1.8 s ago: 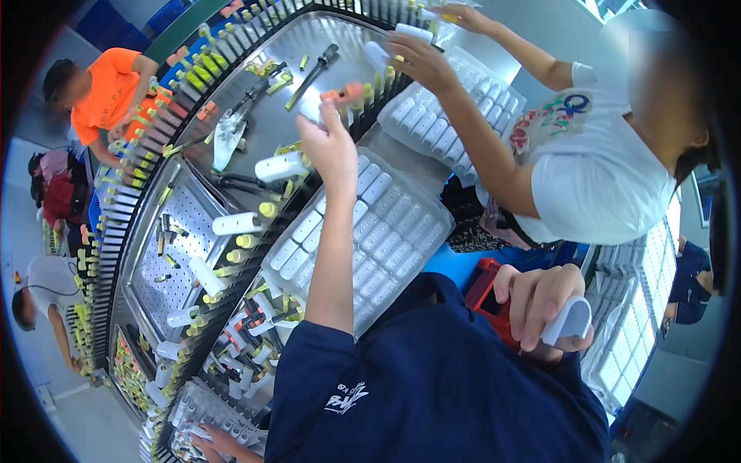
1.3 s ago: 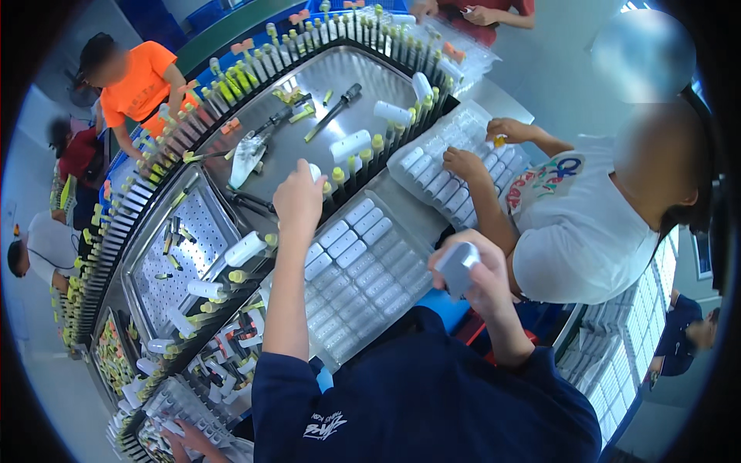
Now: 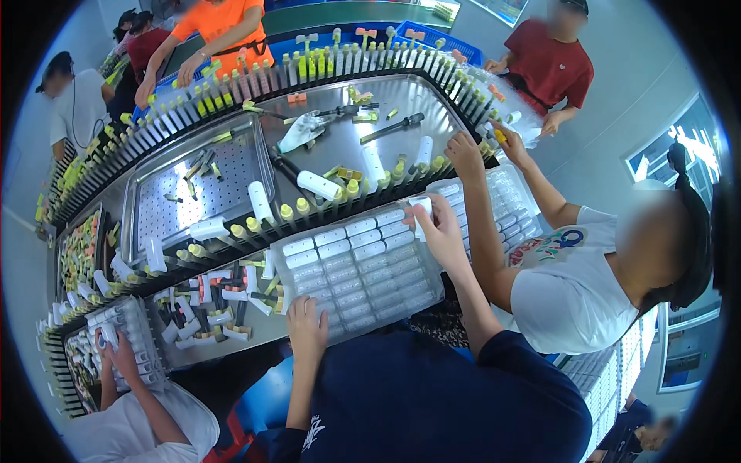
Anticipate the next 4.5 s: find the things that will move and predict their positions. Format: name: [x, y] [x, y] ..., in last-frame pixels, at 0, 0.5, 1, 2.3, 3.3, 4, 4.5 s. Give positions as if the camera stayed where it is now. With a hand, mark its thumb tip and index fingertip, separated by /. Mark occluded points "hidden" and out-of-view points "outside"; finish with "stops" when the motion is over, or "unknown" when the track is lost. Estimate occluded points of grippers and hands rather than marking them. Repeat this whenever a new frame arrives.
white plastic shell: [420, 214] [391, 227] [469, 186] [410, 146] [247, 209] stops
white plastic shell: [302, 259] [302, 259] [302, 259] [302, 259] [299, 255] [351, 166] [285, 192]
white plastic shell: [369, 250] [369, 250] [369, 250] [369, 250] [367, 250] [408, 217] [384, 146]
left hand: [324, 313]/[314, 300] [325, 317]/[316, 305] [327, 314]/[316, 304] [326, 315]/[316, 306] [309, 260]/[306, 249] [355, 177]/[345, 164] [295, 199]/[282, 178]
right hand: [416, 206]/[416, 198] [385, 224]/[386, 212] [471, 172]/[465, 172] [401, 145]/[414, 144] [363, 256]/[359, 247] [410, 209]/[407, 205] [374, 153]/[389, 148]

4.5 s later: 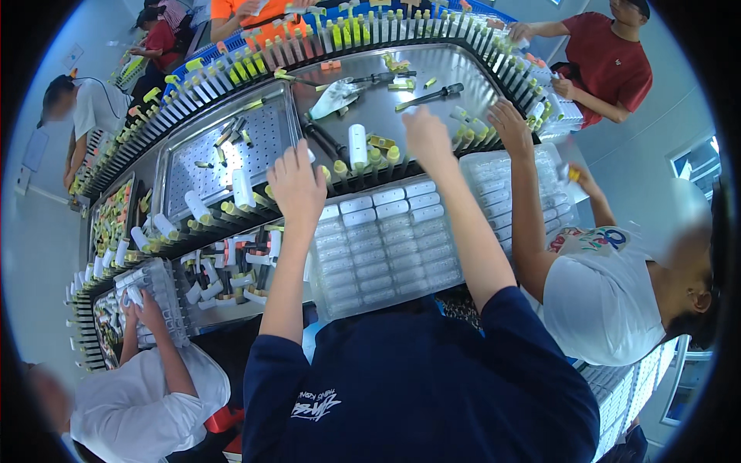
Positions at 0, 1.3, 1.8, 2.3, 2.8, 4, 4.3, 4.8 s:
white plastic shell: [292, 160] [156, 228] [156, 228] hidden hidden hidden hidden hidden
white plastic shell: [412, 113] [199, 207] [199, 207] [199, 207] hidden hidden hidden hidden
white plastic shell: [355, 204] [311, 145] [243, 185] [243, 185] [243, 185] hidden hidden hidden
white plastic shell: [427, 213] [427, 206] [433, 203] [411, 221] [412, 222] [492, 135] [450, 108] [400, 129]
left hand: [317, 166]/[303, 145] [314, 147]/[301, 154] [283, 204]/[270, 194] [337, 215]/[333, 206] [338, 215]/[333, 206] [337, 215]/[330, 208] [339, 212]/[333, 205] [333, 217]/[328, 207]
right hand: [402, 120]/[419, 116] [423, 216]/[418, 208] [426, 201]/[426, 198] [404, 224]/[410, 223] [404, 227]/[410, 222] [481, 145]/[493, 132] [440, 115]/[447, 104] [404, 145]/[407, 124]

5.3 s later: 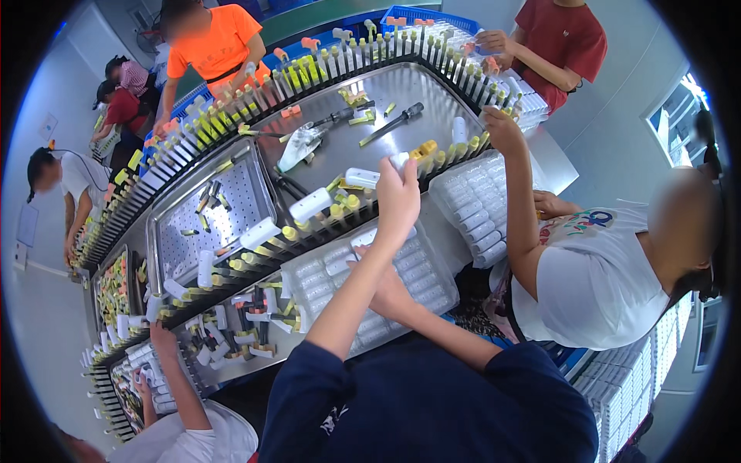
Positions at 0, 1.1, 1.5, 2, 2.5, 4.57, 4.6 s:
white plastic shell: [399, 162] [297, 210] [245, 249] [245, 249] [245, 249] hidden hidden
white plastic shell: hidden [393, 237] [411, 196] [336, 187] [297, 222] hidden hidden
white plastic shell: [339, 265] [339, 265] [340, 264] [339, 275] [382, 214] hidden hidden
white plastic shell: [364, 239] [364, 239] [364, 239] [372, 238] [379, 236] [459, 256] [459, 250]
left hand: [411, 160]/[400, 160] [311, 211]/[296, 201] [342, 271]/[338, 259] [331, 281]/[332, 267] [375, 219]/[380, 201] [427, 147]/[419, 138] [422, 152]/[416, 141]
right hand: [355, 284]/[348, 264] [398, 244]/[394, 232] [417, 193]/[419, 183] [335, 197]/[341, 170] [364, 252]/[357, 239] [459, 245]/[448, 249] [461, 237]/[450, 241]

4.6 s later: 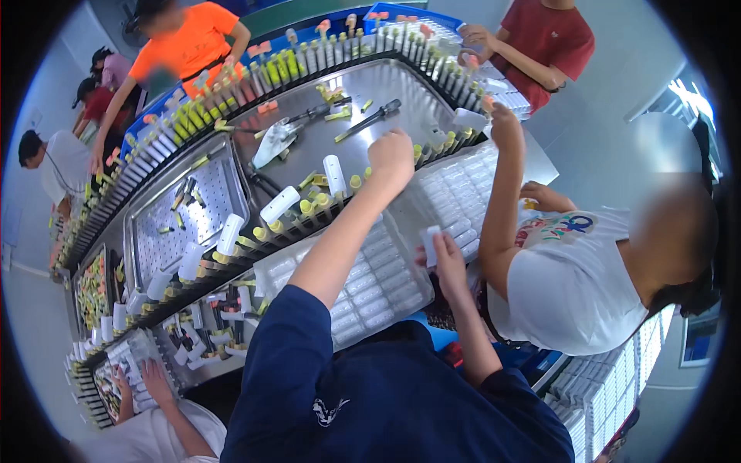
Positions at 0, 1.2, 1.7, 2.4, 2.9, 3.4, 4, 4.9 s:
white plastic shell: [432, 245] [256, 228] [271, 234] [271, 234] [271, 234] [271, 234] hidden hidden
white plastic shell: hidden [342, 249] [347, 243] [347, 254] [321, 254] [323, 253] stops
white plastic shell: hidden hidden [370, 217] [361, 226] [350, 252] stops
left hand: [397, 146]/[390, 136] [344, 261]/[344, 246] [342, 251]/[343, 240] [348, 254]/[338, 245] [319, 252]/[319, 253] [321, 251]/[321, 252] [322, 252]/[322, 252] [328, 251]/[325, 247]
right hand: [436, 233]/[425, 237] [300, 206]/[291, 176] [368, 236]/[362, 220] [354, 230]/[362, 216] [345, 255]/[352, 244] stops

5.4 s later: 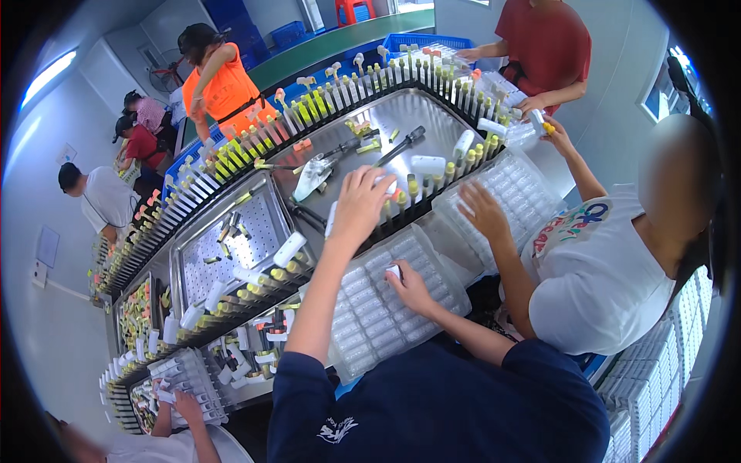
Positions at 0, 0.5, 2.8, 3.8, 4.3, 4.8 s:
white plastic shell: [388, 185] [342, 217] hidden hidden hidden hidden
left hand: [388, 196]/[392, 175] [349, 223]/[337, 210] [373, 392]/[360, 378] [181, 381]/[190, 370] [245, 272]/[256, 259] [219, 306]/[214, 275]
right hand: [387, 273]/[391, 264] [386, 274]/[390, 265] [372, 292]/[377, 154] unknown

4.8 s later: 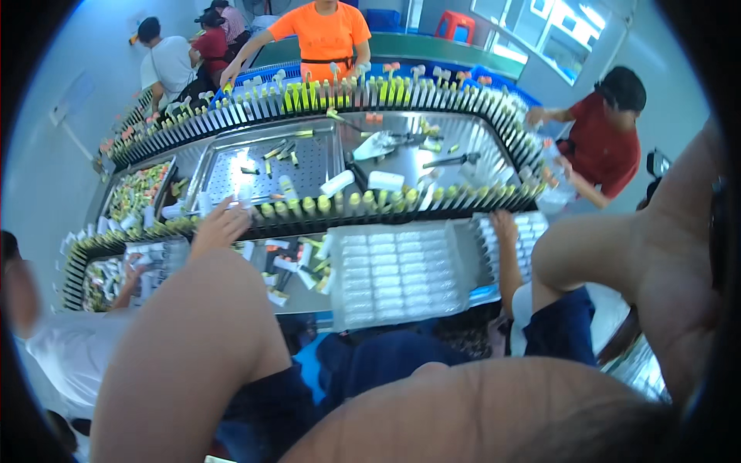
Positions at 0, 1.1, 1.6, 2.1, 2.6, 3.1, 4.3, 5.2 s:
clear plastic tray: [397, 272] [397, 272] [397, 272] [397, 272] [400, 273] [399, 271] outside hidden
left hand: [306, 197]/[319, 170] [292, 211]/[299, 186] [281, 217]/[286, 193] [267, 202]/[271, 182] [341, 288]/[332, 282] [334, 288]/[332, 287] [392, 303]/[396, 296] [368, 314]/[369, 306]

